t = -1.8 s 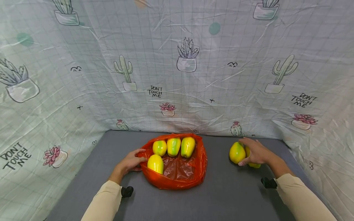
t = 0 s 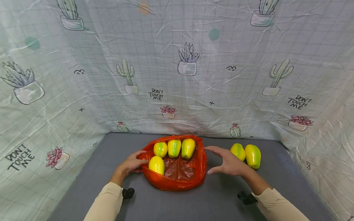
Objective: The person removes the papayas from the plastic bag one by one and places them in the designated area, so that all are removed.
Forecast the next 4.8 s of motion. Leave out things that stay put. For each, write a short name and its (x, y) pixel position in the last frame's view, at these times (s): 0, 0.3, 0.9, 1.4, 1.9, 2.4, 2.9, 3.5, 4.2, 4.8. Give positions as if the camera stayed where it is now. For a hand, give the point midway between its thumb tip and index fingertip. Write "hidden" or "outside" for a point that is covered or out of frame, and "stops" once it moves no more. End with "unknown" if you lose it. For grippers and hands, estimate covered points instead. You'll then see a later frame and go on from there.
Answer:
yellow papaya: (157, 166) (157, 166) (157, 166) (157, 166) (158, 168) (159, 169) (159, 171) (166, 167) (176, 161) (188, 154)
right hand: (205, 160) (196, 162) (181, 165) (168, 166) (160, 169) (160, 170) (159, 171) (164, 167) (175, 161) (186, 155)

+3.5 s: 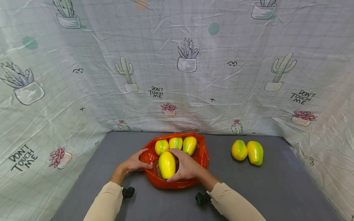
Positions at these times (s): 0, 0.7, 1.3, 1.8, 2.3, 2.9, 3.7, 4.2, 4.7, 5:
yellow papaya: (167, 165) (177, 159) (189, 152) (197, 149) (205, 146) (212, 143) (219, 143) (222, 142) stops
right hand: (165, 165) (176, 159) (187, 153) (196, 149) (204, 146) (211, 143) (218, 142) (221, 141) stops

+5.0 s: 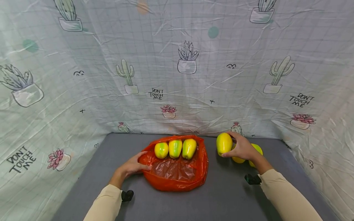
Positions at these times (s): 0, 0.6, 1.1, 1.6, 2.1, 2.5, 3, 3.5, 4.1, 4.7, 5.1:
right hand: (223, 144) (224, 144) (225, 144) (224, 145) (223, 147) (223, 149) (224, 149) (220, 148) (212, 149) (205, 151) (200, 151)

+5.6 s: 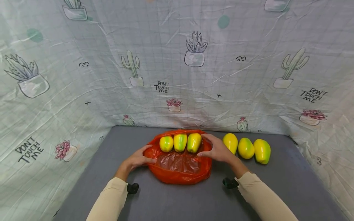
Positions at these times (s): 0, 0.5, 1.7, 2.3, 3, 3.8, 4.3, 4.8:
yellow-green papaya: (194, 142) (194, 142) (193, 143) (194, 143) (203, 145) (217, 151) (225, 154) (235, 157)
right hand: (198, 144) (194, 142) (190, 143) (192, 142) (201, 144) (215, 152) (224, 156) (233, 157)

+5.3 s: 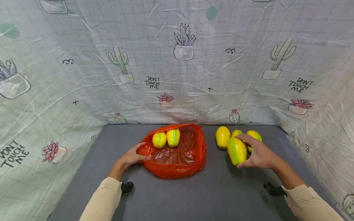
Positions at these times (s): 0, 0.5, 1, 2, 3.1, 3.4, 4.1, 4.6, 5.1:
yellow-green papaya: (237, 151) (246, 154) (253, 157) (260, 162) (259, 166) stops
right hand: (236, 152) (245, 155) (251, 157) (259, 162) (256, 166) (257, 166) (256, 165) (257, 166) (252, 164)

